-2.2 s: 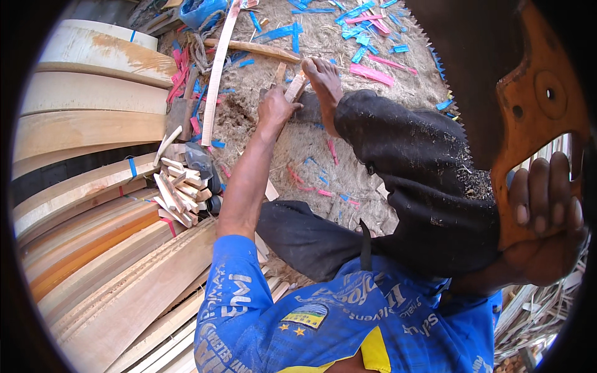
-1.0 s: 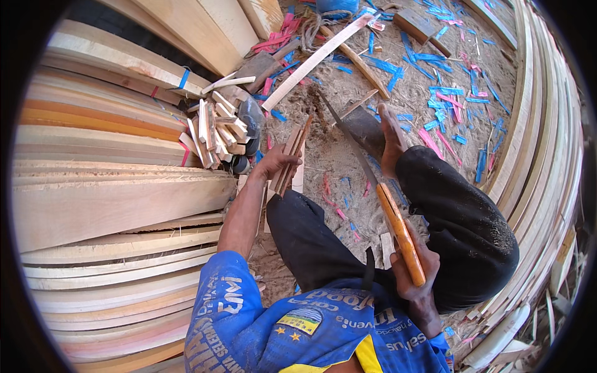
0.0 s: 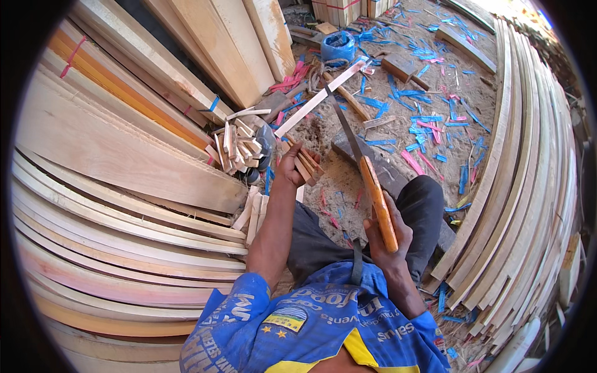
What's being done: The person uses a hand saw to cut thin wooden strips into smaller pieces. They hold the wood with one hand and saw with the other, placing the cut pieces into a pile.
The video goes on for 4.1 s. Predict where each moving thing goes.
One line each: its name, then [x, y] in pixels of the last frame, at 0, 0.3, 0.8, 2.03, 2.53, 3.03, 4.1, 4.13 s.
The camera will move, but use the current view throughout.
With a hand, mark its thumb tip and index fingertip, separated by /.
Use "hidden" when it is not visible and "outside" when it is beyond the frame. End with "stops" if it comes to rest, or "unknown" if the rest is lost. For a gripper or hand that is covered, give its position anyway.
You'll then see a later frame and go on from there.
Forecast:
hand saw with orange handle: [362, 159] [400, 164] [392, 160] [372, 130] [369, 135] [369, 128] [378, 131] [384, 137]
bundle of short wooden strips: [302, 162] [325, 157] [336, 141] [334, 143] [335, 143] [327, 141] stops
left hand: [299, 141]/[302, 148] [331, 170]/[323, 159] [342, 150]/[325, 141] [335, 150]/[321, 141] [339, 148]/[327, 141] [337, 125]/[328, 137] stops
right hand: [366, 222]/[385, 191] [408, 228]/[421, 200] [397, 213]/[404, 190] [380, 179]/[383, 154] [383, 185]/[384, 163] [382, 180]/[383, 155] [392, 187]/[393, 160] [401, 194]/[400, 167]

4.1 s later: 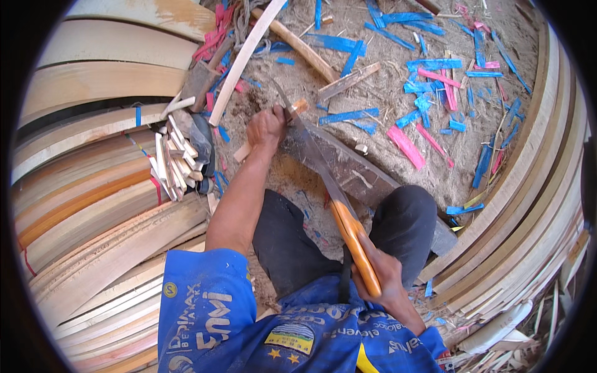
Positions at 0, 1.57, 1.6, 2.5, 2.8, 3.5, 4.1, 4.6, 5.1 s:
hand saw with orange handle: [326, 182] [456, 144] stops
bundle of short wooden strips: [271, 131] [280, 301] [280, 300] [277, 258] [285, 258] [272, 263] [271, 310] [270, 307] [291, 281]
left hand: [277, 104]/[273, 118] [247, 249]/[290, 277] [248, 246]/[288, 275] [241, 237]/[264, 234] [266, 217]/[281, 222] [255, 253]/[255, 239] [286, 306]/[271, 298] [284, 299]/[269, 296] [303, 276]/[299, 261]
right hand: [353, 265]/[357, 229] [287, 303]/[275, 295] [285, 307]/[274, 301] [359, 282]/[364, 277] [310, 279]/[302, 277] [316, 272]/[315, 270] [292, 325]/[291, 307] [269, 312]/[271, 304] [282, 262]/[292, 254]

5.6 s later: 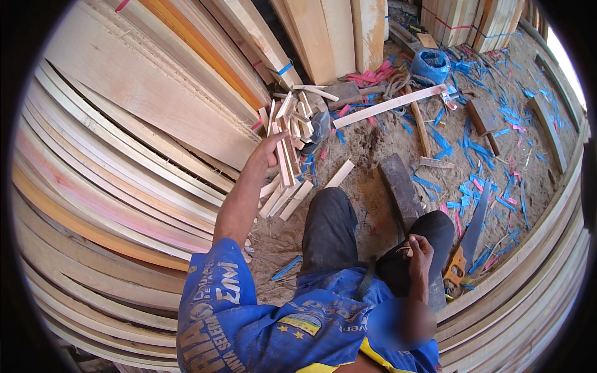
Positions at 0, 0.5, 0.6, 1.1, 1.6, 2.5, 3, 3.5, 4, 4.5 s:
hand saw with orange handle: [471, 235] [471, 235] [471, 235] [471, 235] [471, 235] [471, 235] [471, 235] [467, 239] [475, 239] [469, 262]
long pale pink wooden strip: [390, 104] [390, 104] [390, 104] [390, 104] [390, 104] [390, 104] [406, 101] [435, 169] [415, 185] [419, 186]
weathered wooden scrap strip: [437, 163] [437, 163] [437, 163] [437, 163] [444, 209] hidden hidden hidden hidden hidden
short pale wooden strip: hidden [295, 147] [318, 164] [406, 169] [383, 188] [355, 143] [345, 125] [372, 176] [354, 184] [359, 184]
left hand: [288, 131]/[291, 137] [301, 126]/[294, 128] [334, 149]/[329, 150] [419, 171]/[413, 166] [402, 177]/[395, 175] [360, 144]/[355, 138] [367, 122]/[364, 110] [377, 185]/[382, 169] [370, 189]/[369, 174] [370, 185]/[368, 181]
right hand: [412, 236]/[409, 237] [409, 223]/[405, 226] [416, 208]/[412, 211] [444, 194]/[437, 194] [447, 209]/[445, 205] outside [461, 279]/[471, 273] [445, 278]/[447, 275] [456, 285]/[463, 274] [453, 298]/[468, 290]

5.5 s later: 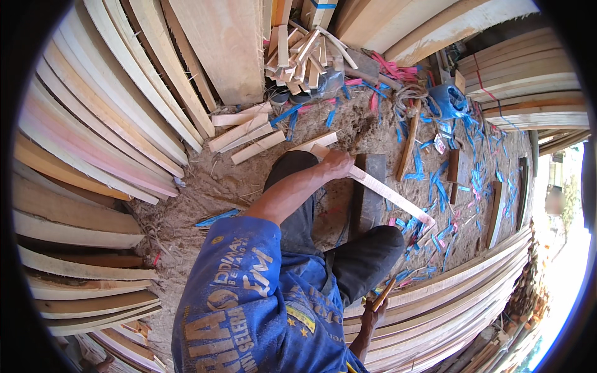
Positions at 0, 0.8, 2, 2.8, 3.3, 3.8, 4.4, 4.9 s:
hand saw with orange handle: [396, 276] [395, 275] [433, 267] [355, 252] [363, 254] [361, 235] [360, 194] [361, 210]
long pale pink wooden strip: [387, 193] [388, 193] [375, 181] [380, 180] [382, 183] [385, 184] [380, 183] [379, 182]
short pale wooden strip: [336, 162] [337, 162] [308, 141] [307, 142] [308, 140] [311, 139] [306, 143] [306, 143]
left hand: [346, 169]/[342, 168] [344, 169]/[343, 167] [313, 147]/[317, 139] [313, 150]/[314, 142] [314, 149]/[315, 140] [316, 150]/[317, 140] [312, 153]/[313, 143] [312, 153]/[313, 143]
right hand: [368, 301]/[383, 296] [367, 297]/[383, 293] [395, 329]/[407, 315] [311, 303]/[336, 285] [313, 300]/[339, 281] [310, 278]/[341, 260] [317, 238]/[345, 221] [312, 259]/[340, 240]

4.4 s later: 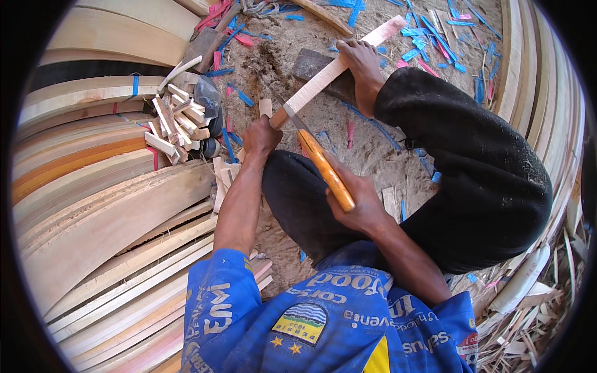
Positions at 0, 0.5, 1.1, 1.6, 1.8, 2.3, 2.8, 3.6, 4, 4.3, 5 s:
hand saw with orange handle: [303, 132] [316, 151] [355, 194] [365, 206] [369, 203] [330, 208] [300, 138] [490, 11] [507, 5] [480, 5] outside
long pale pink wooden strip: [326, 75] [326, 75] [332, 69] [342, 65] [342, 65] [342, 65] [342, 65] [338, 68] [310, 84] [314, 72] [320, 80]
short pale wooden strip: [263, 133] [263, 133] [265, 126] [265, 128] [262, 130] [245, 140] [246, 146] [300, 114] [265, 139] [285, 103] [295, 112]
short pale pink wooden piece: hidden hidden hidden [277, 121] [273, 123] [252, 134] [255, 139] [213, 183] stops
left hand: [275, 130]/[266, 124] [275, 130]/[267, 124] [276, 127]/[268, 121] [274, 129]/[265, 122] [273, 134]/[263, 125] [254, 138]/[243, 135] [255, 146]/[241, 139] [310, 99]/[305, 102] [270, 123]/[269, 124] [305, 93]/[282, 84] [311, 96]/[304, 87]
right hand: [338, 203]/[336, 161] [351, 228]/[351, 184] [377, 255]/[381, 215] [396, 278]/[402, 241] [401, 280]/[406, 243] [391, 292]/[388, 261] [365, 213]/[356, 161] [573, 219]/[565, 217] [570, 264]/[561, 254] [571, 254]/[562, 245] [566, 216]/[559, 199]

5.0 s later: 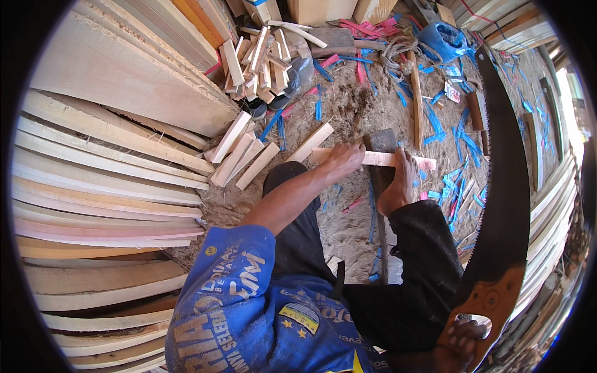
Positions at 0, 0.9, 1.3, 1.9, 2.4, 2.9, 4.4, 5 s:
hand saw with orange handle: [502, 219] [418, 223] [363, 223] [354, 234] [352, 228] [355, 177] [351, 267] [355, 248]
long pale pink wooden strip: [378, 159] [368, 155] [363, 156] [363, 159] [367, 158] [366, 160] [369, 158] [383, 159]
short pale wooden strip: [336, 156] [303, 144] [306, 147] [311, 154] [312, 152] [313, 153] [313, 151] [314, 146]
left hand: [357, 158]/[359, 147] [327, 155]/[325, 144] [330, 164]/[320, 146] [333, 168]/[321, 153] [332, 167]/[320, 152] [333, 167]/[320, 152] [325, 163]/[322, 149] [327, 158]/[321, 145]
right hand: [470, 339]/[468, 331] [392, 314]/[418, 291] [349, 283]/[371, 262] [343, 295]/[364, 270] [341, 285]/[361, 261] [344, 244]/[360, 217] [340, 331]/[360, 309] [339, 316]/[363, 293]

